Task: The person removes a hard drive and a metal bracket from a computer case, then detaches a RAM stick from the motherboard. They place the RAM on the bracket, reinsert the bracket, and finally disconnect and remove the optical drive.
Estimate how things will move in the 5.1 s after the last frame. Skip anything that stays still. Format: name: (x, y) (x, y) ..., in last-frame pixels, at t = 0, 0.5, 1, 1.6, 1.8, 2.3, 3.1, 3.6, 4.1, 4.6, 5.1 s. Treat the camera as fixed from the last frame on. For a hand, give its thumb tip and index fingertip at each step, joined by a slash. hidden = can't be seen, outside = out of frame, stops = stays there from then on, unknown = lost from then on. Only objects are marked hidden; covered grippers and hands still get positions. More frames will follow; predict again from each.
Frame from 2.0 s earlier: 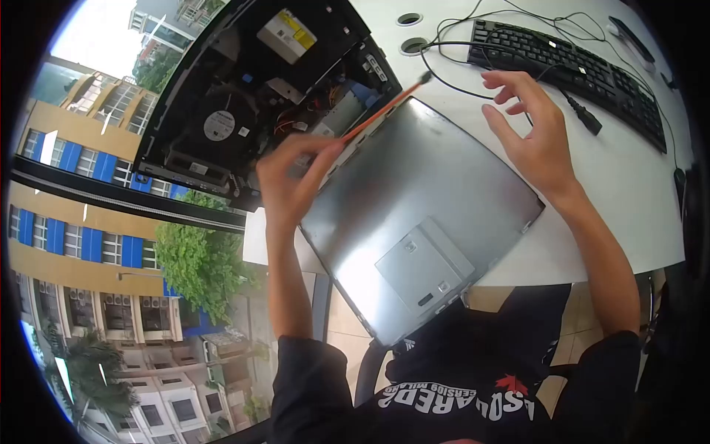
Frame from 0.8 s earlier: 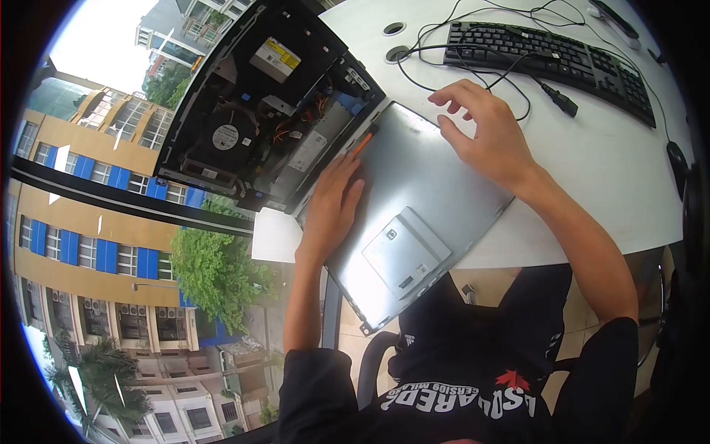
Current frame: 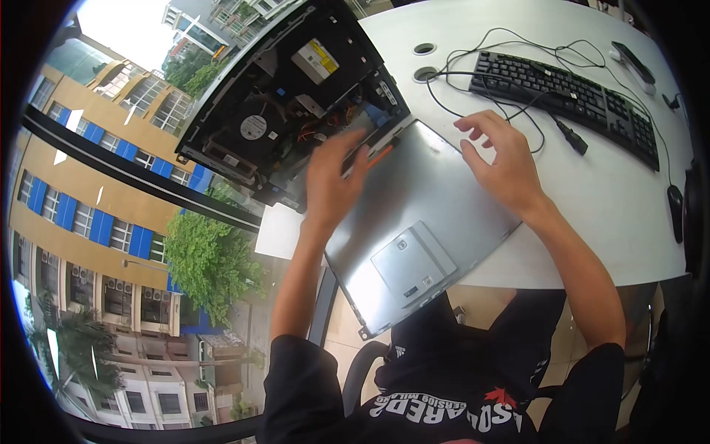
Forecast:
slim optical drive: (324, 61) (324, 61) (320, 61) (318, 86) (352, 125) (405, 180) (418, 165) stops
left hand: (361, 148)/(358, 127) (285, 89)/(268, 92) (280, 83)/(272, 95) (272, 116)/(264, 125) (296, 148)/(287, 158) (357, 212)/(361, 206) (368, 210)/(381, 198) (341, 161)/(339, 149) (308, 70)/(330, 69) (295, 67)/(311, 63) (291, 85)/(313, 64)
right hand: (468, 143)/(463, 128) (468, 145)/(461, 131) (480, 137)/(474, 126) (477, 137)/(471, 126) (475, 139)/(470, 127) (473, 138)/(469, 127) (474, 135)/(469, 125) stops

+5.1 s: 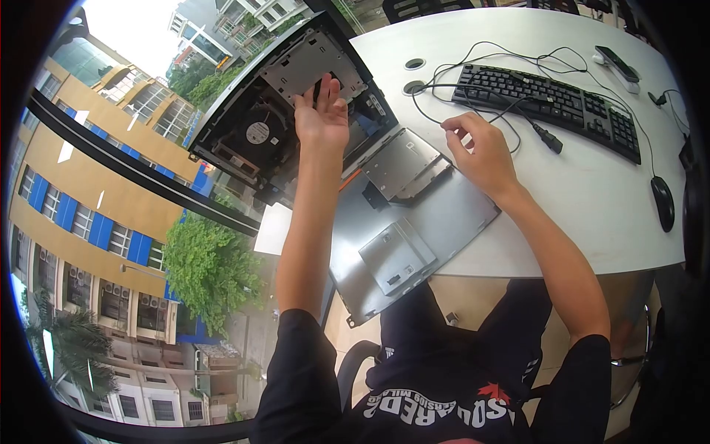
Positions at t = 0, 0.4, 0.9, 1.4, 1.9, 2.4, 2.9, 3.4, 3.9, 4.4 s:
metal drive bracket with blue latch: (314, 69) (314, 69) (314, 69) (314, 69) (314, 69) (314, 69) (314, 69) (318, 77) (332, 84) (374, 146)
left hand: (291, 96)/(311, 78) (286, 97)/(310, 79) (285, 102)/(312, 81) (288, 106)/(313, 87) (282, 112)/(308, 92) (307, 93)/(319, 88) (345, 109)/(334, 95) (342, 110)/(329, 97) (359, 121)/(343, 111) (385, 183)/(382, 170)

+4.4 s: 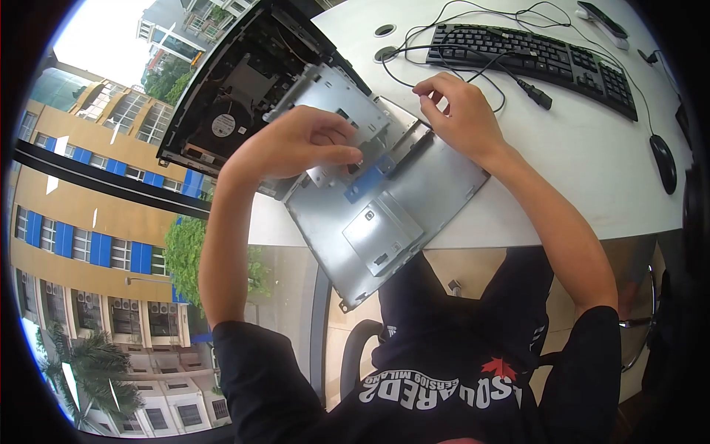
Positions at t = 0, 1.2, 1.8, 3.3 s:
metal drive bracket with blue latch: (336, 120) (419, 154) (404, 155) (404, 155)
open black computer case: (262, 91) (262, 91) (262, 91) (273, 104)
left hand: (356, 159)/(353, 144) (426, 156)/(415, 152) (267, 44)/(251, 44) (230, 41)/(226, 25)

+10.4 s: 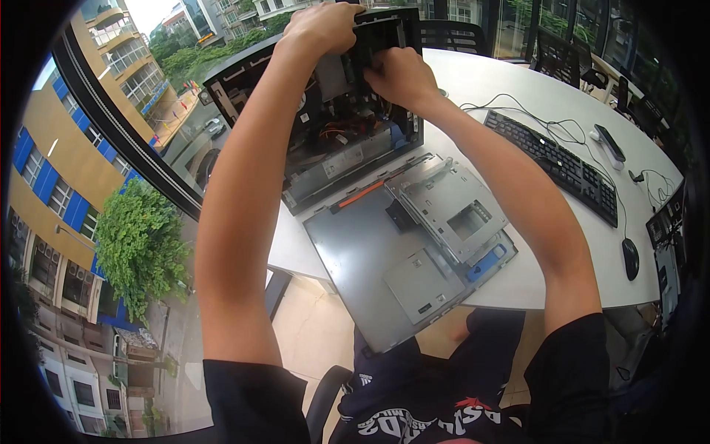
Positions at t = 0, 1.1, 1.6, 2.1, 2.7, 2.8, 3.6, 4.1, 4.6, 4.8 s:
open black computer case: (324, 109) hidden hidden (329, 122) (352, 110) (352, 110) (352, 110) (343, 106) (341, 109) (334, 109)

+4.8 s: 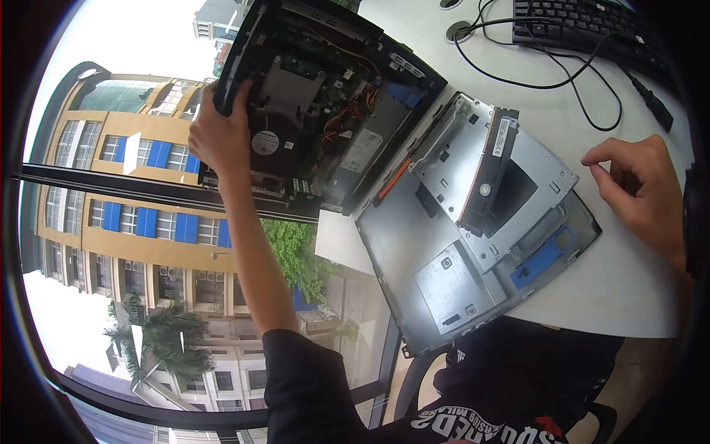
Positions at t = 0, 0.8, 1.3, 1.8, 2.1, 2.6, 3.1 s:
left hand: (248, 82)/(222, 89) (255, 78)/(222, 86) (254, 77)/(223, 89) (257, 77)/(223, 88) (258, 85)/(224, 85) (256, 112)/(232, 85) (258, 107)/(228, 82)
right hand: (605, 174)/(597, 169) (606, 174)/(596, 167) (605, 173)/(597, 167) (605, 174)/(597, 169) (608, 168)/(600, 164) (608, 163)/(599, 160) (609, 145)/(603, 146)

